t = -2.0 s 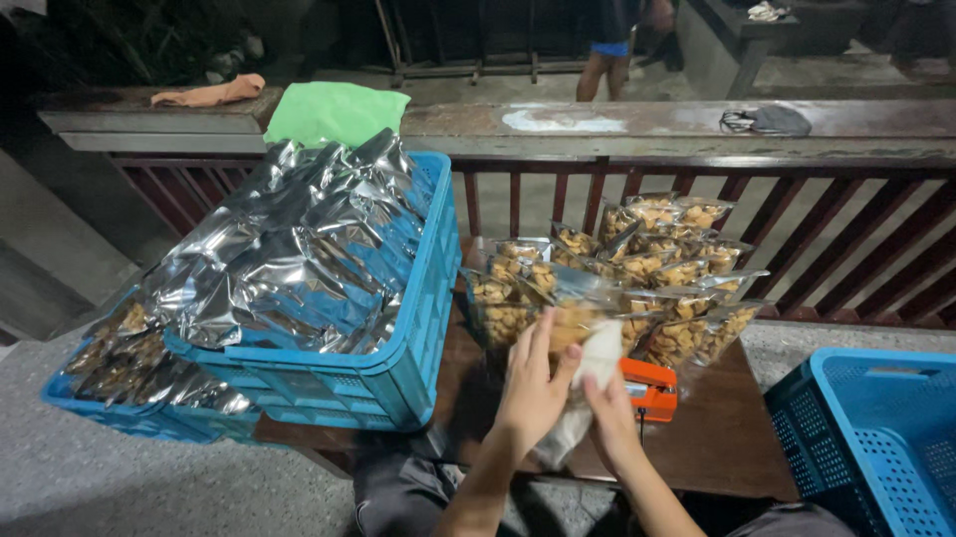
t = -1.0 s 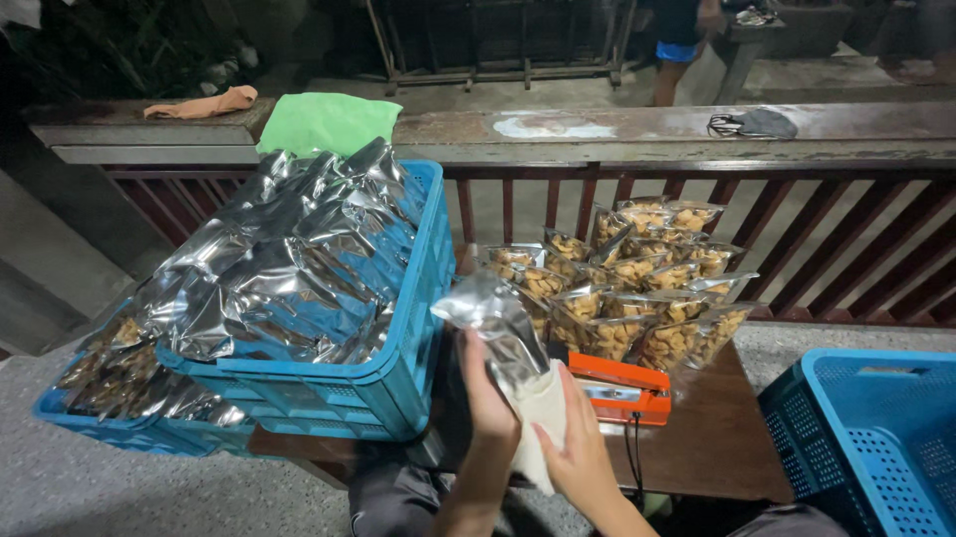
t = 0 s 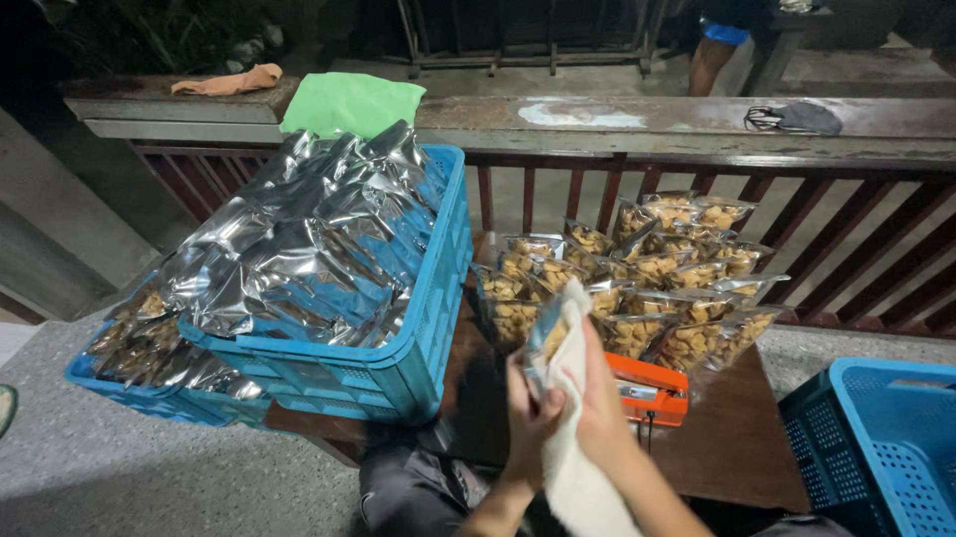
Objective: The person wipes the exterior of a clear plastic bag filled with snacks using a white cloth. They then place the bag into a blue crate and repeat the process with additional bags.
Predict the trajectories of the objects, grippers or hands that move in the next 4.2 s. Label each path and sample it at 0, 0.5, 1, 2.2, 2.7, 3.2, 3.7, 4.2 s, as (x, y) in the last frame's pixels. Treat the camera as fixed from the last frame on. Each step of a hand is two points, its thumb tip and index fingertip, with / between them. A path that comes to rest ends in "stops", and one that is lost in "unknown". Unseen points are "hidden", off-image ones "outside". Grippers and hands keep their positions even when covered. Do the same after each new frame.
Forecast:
white cloth: (571, 418) (581, 447) (550, 456) (529, 368) (500, 357) (581, 387) (601, 387) (599, 405)
clear foil-backed snack bag: (547, 351) (565, 391) (503, 369) (494, 340) stops
clear foil-backed snack bag: hidden hidden hidden (330, 221) (355, 230) (542, 358) (577, 341) (586, 368)
left hand: (555, 396)/(540, 353) (580, 440)/(553, 392) (474, 339)/(480, 334) (337, 223)/(323, 230) (361, 208)/(367, 214) (570, 318)/(567, 329) (576, 321)/(545, 293) (588, 328)/(582, 320)
right hand: (550, 379)/(578, 311) (557, 431)/(597, 370) (563, 417)/(568, 402) (542, 315)/(533, 313) (542, 314)/(515, 316) (593, 380)/(564, 327) (647, 344)/(645, 329) (638, 347)/(630, 341)

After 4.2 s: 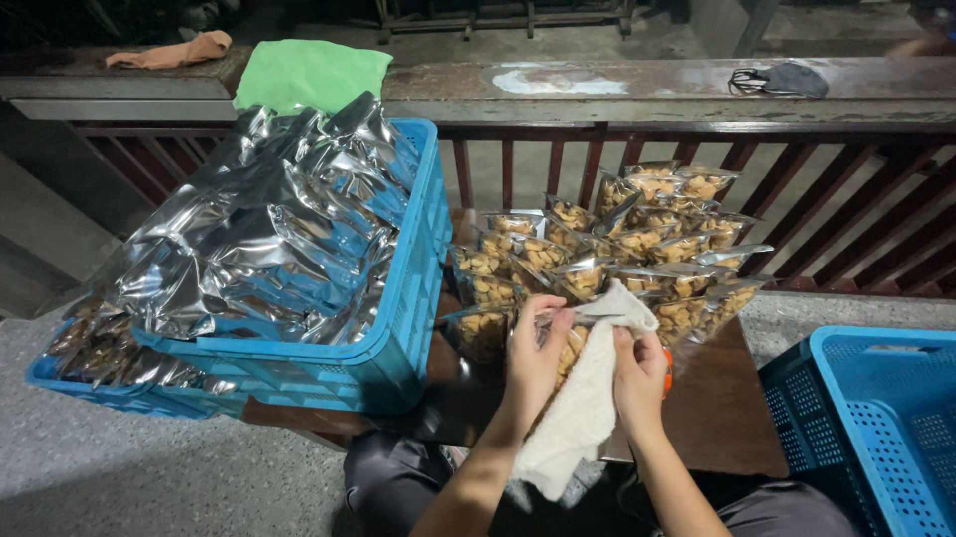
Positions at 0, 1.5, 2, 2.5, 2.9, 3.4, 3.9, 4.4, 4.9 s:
white cloth: (583, 391) (572, 398) (580, 400) (590, 348) (584, 385) (576, 393) (616, 388) (651, 360) (560, 317)
clear foil-backed snack bag: (568, 355) (536, 408) (531, 411) (533, 377) (547, 417) (521, 405) (552, 392) (595, 364) (572, 369)
left hand: (568, 315)/(562, 305) (555, 336)/(567, 331) (546, 334)/(553, 335) (519, 324)/(520, 326) (536, 341)/(546, 328) (519, 330)/(536, 326) (537, 309)/(545, 303) (581, 290)/(570, 284) (538, 341)/(569, 310)
right hand: (621, 330)/(613, 324) (589, 365)/(572, 343) (580, 372)/(565, 342) (604, 345)/(596, 323) (574, 350)/(559, 318) (579, 344)/(568, 320) (628, 351)/(618, 329) (611, 352)/(615, 326) (556, 337)/(569, 276)

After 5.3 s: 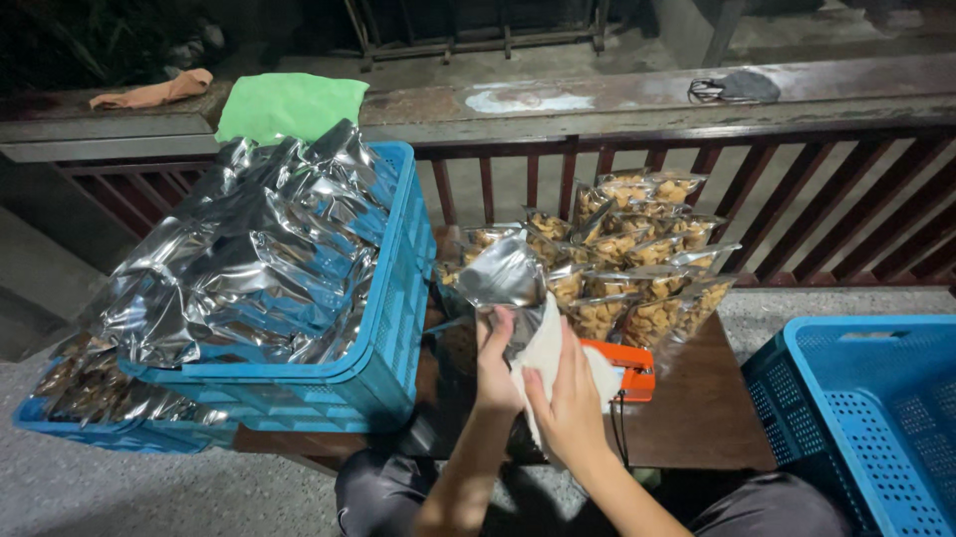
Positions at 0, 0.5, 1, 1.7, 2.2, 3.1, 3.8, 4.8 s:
white cloth: (550, 358) (542, 374) (586, 396) (538, 409) (556, 403) (382, 314) (385, 340) (385, 340)
clear foil-backed snack bag: (511, 306) (498, 303) (565, 324) (527, 311) (538, 321) (381, 433) (581, 468) (575, 416)
orange heat sealer: (612, 371) (612, 371) (612, 371) (612, 371) (612, 371) (612, 371) (612, 371) (601, 340)
left hand: (499, 322)/(507, 307) (469, 318)/(496, 301) (514, 307)/(519, 284) (480, 307)/(536, 288) (529, 321)/(540, 312) (335, 468)/(359, 403) (524, 397)/(520, 395) (529, 350)/(529, 333)
right hand: (528, 365)/(565, 314) (523, 386)/(561, 323) (600, 395)/(602, 361) (539, 375)/(577, 318) (553, 359)/(573, 309) (371, 357)/(342, 364) (594, 482)/(593, 453) (583, 413)/(580, 401)

